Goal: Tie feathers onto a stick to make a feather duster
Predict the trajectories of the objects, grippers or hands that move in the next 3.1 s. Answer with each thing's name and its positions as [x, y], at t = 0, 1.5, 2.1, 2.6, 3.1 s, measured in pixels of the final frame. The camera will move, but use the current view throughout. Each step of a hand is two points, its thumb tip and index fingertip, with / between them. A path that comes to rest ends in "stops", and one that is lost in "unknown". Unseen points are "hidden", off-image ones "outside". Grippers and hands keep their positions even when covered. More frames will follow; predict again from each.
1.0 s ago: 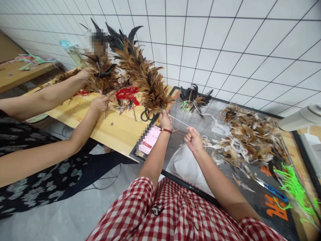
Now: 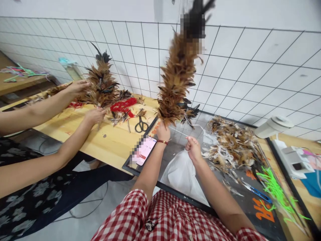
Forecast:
brown and black feather duster: [179, 68] hidden [199, 80] [200, 83] [241, 99]
white string: [184, 135] [193, 145] [198, 131] [201, 129] [189, 121]
right hand: [189, 136]/[187, 138] [230, 103]/[244, 92] [198, 130]/[199, 133] [207, 129]/[206, 132] [191, 117]/[191, 117]

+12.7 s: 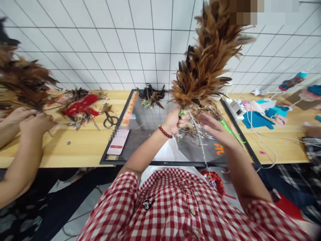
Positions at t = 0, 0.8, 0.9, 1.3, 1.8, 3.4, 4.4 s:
brown and black feather duster: [208, 50] [158, 61] [155, 62] [169, 61] [147, 49] [141, 55] [133, 54]
white string: [199, 134] [162, 122] [162, 123] [157, 123] [156, 125] hidden [156, 122]
right hand: [207, 130]/[201, 123] [161, 121]/[162, 124] [160, 121]/[161, 124] [156, 121]/[157, 124] [156, 128]/[158, 130] unknown

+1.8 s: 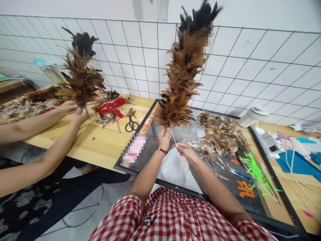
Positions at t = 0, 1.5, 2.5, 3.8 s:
brown and black feather duster: [185, 70] [177, 74] [170, 73] [180, 88]
white string: [175, 141] hidden [176, 140] [190, 156]
left hand: [171, 126]/[169, 132] [176, 134]/[175, 141] [172, 126]/[170, 133] [167, 133]/[161, 131]

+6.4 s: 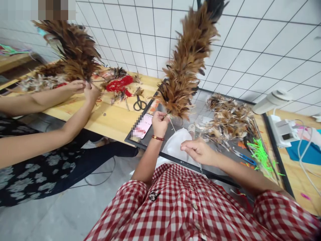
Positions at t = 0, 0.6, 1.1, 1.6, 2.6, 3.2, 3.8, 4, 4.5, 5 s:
brown and black feather duster: [191, 59] [232, 79] [198, 110] [212, 43] [217, 48] [203, 48] [202, 55] [209, 62] [217, 85] [216, 77]
white string: [181, 142] [192, 129] [202, 138] [208, 144] [197, 137] [199, 134] [209, 129] [211, 130] [198, 123] [184, 112]
left hand: [169, 115]/[164, 115] [174, 116]/[171, 123] [138, 115]/[135, 118] [173, 104]/[167, 107] unknown
right hand: [181, 147]/[184, 151] [162, 101]/[167, 106] unknown

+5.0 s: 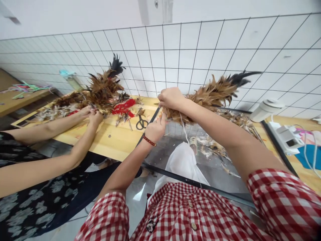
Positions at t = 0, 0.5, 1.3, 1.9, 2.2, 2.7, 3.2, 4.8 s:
brown and black feather duster: [208, 96] [184, 116] [182, 60] [190, 73] [195, 76] [195, 73] hidden [202, 72]
white string: [184, 129] [184, 131] [185, 136] [210, 144] [211, 141] [216, 142] [216, 143] [209, 136]
left hand: [166, 122]/[165, 119] [131, 131]/[133, 129] [175, 106]/[169, 116] [180, 116]/[177, 120] [187, 118]/[184, 116] [183, 114]/[180, 119] unknown

